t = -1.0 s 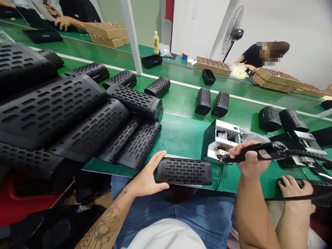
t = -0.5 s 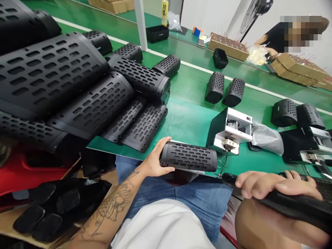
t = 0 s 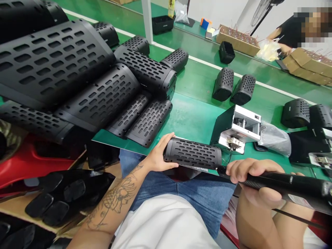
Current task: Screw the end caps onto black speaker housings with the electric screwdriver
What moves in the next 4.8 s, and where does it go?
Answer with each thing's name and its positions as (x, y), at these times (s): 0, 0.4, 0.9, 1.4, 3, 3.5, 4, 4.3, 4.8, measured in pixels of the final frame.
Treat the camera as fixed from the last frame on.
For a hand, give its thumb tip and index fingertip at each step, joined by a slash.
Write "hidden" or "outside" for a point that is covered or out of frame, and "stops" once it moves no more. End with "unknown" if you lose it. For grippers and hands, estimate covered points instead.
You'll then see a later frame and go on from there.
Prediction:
black electric screwdriver: (287, 193) (275, 185) (288, 148) hidden (302, 149) (261, 160) (202, 175) (193, 178) (191, 179)
black perforated speaker housing: (193, 154) (192, 154) (192, 153) (192, 154) (193, 154) (193, 154) (187, 152) (186, 152) (182, 151)
left hand: (177, 165)/(174, 133) (176, 165)/(174, 135) (178, 166)/(173, 137) (179, 168)/(174, 137) (178, 167)/(172, 137) (179, 168)/(173, 138) (181, 170)/(175, 138) stops

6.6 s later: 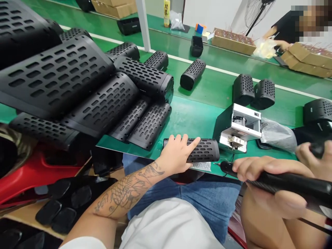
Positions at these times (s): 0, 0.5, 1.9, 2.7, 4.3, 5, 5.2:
black electric screwdriver: (288, 185) (272, 163) (320, 139) hidden (322, 154) (264, 187) (218, 187)
black perforated speaker housing: (193, 150) (192, 150) (193, 152) (193, 153) (194, 152) (190, 154) (187, 154)
left hand: (191, 163)/(198, 138) (192, 162)/(199, 138) (192, 163)/(200, 140) (186, 164)/(191, 140) (187, 164)/(191, 141) (181, 166)/(174, 137) (180, 167)/(176, 137)
right hand: (297, 200)/(271, 171) (247, 165)/(244, 158) (294, 136)/(290, 140) unknown

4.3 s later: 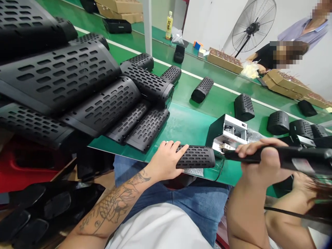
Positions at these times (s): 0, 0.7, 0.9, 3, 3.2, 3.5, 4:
black electric screwdriver: (288, 158) (249, 182) (217, 180) hidden hidden (238, 161) (280, 179)
black perforated speaker housing: (190, 156) (185, 158) (182, 158) (196, 79) (201, 87) stops
black perforated speaker housing: (171, 75) (171, 75) (171, 75) (171, 75) (171, 75) (180, 77) (189, 62)
left hand: (181, 169)/(187, 147) (175, 171)/(171, 142) (175, 171)/(173, 142) (190, 97)/(181, 88) (182, 97)/(169, 87) (181, 93)/(166, 84) (191, 88)/(173, 79)
right hand: (258, 148)/(256, 146) (271, 191)/(252, 174) (194, 195)/(190, 173) unknown

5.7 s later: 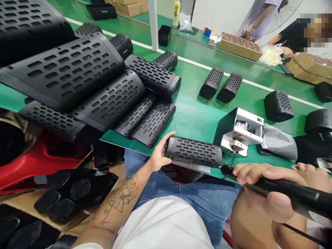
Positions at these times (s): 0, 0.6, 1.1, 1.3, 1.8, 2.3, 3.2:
black electric screwdriver: (290, 195) (285, 180) (274, 186) (273, 183) (294, 148) (275, 195) (249, 182)
black perforated speaker housing: (194, 152) (193, 152) (191, 153) (192, 152) (194, 152) (189, 155) (186, 156)
left hand: (173, 161)/(173, 133) (172, 162)/(172, 134) (171, 162)/(173, 136) (171, 162)/(173, 136) (174, 163)/(172, 135) (177, 164)/(174, 138) (178, 165)/(175, 136)
right hand: (273, 191)/(263, 177) (259, 175)/(256, 166) (246, 183)/(244, 175) (243, 184)/(242, 178) (270, 134)/(272, 140) (270, 203)/(258, 178) (227, 181)/(224, 168)

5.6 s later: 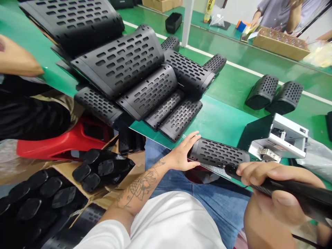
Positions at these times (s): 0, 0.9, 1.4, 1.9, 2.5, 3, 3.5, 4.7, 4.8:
black electric screwdriver: (296, 194) (285, 182) outside (314, 211) (241, 161) (232, 170) outside outside outside
black perforated speaker housing: (219, 155) (213, 154) (217, 151) (217, 152) (206, 151) (200, 152) (215, 160) (217, 149) (217, 150)
left hand: (198, 164)/(201, 135) (197, 164)/(199, 138) (197, 165)/(195, 141) (199, 167)/(198, 140) (201, 168)/(199, 141) (200, 165)/(199, 140) (202, 195)/(211, 184) (216, 164)/(231, 143) (217, 164)/(231, 143)
right hand: (277, 191)/(276, 180) (253, 179)/(254, 174) (322, 155)/(323, 161) (283, 219)/(269, 189) (205, 170)/(208, 162) (196, 177)/(202, 170) outside (293, 184)/(290, 180) (287, 187)/(284, 183)

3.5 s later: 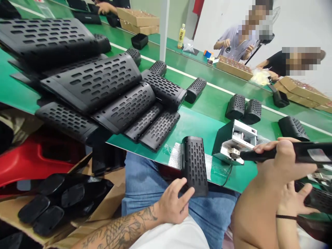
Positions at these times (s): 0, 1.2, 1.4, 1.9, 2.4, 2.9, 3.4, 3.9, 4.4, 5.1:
black electric screwdriver: (301, 152) (268, 177) (266, 179) (289, 173) (282, 157) (246, 165) (232, 165) (285, 159) (283, 157) (208, 155)
black perforated speaker housing: (195, 165) (196, 155) (196, 155) (194, 157) (195, 156) (197, 157) (197, 156) (196, 157) (195, 158) (186, 157)
left hand: (187, 202)/(192, 189) (197, 168)/(206, 147) (197, 169)/(207, 147) (199, 170)/(204, 147) (189, 168)/(198, 145) (191, 168)/(198, 145) (192, 168)/(197, 145) (192, 168)/(197, 145) (191, 169)/(196, 148) (182, 170)/(181, 145)
right hand: (279, 142)/(279, 146) (242, 172)/(241, 170) (240, 175)/(239, 173) (260, 162)/(260, 162) (264, 149)/(266, 155) (221, 162)/(220, 159) (207, 165)/(209, 163) (253, 147)/(254, 150) (264, 148)/(264, 154) (185, 159)/(185, 155)

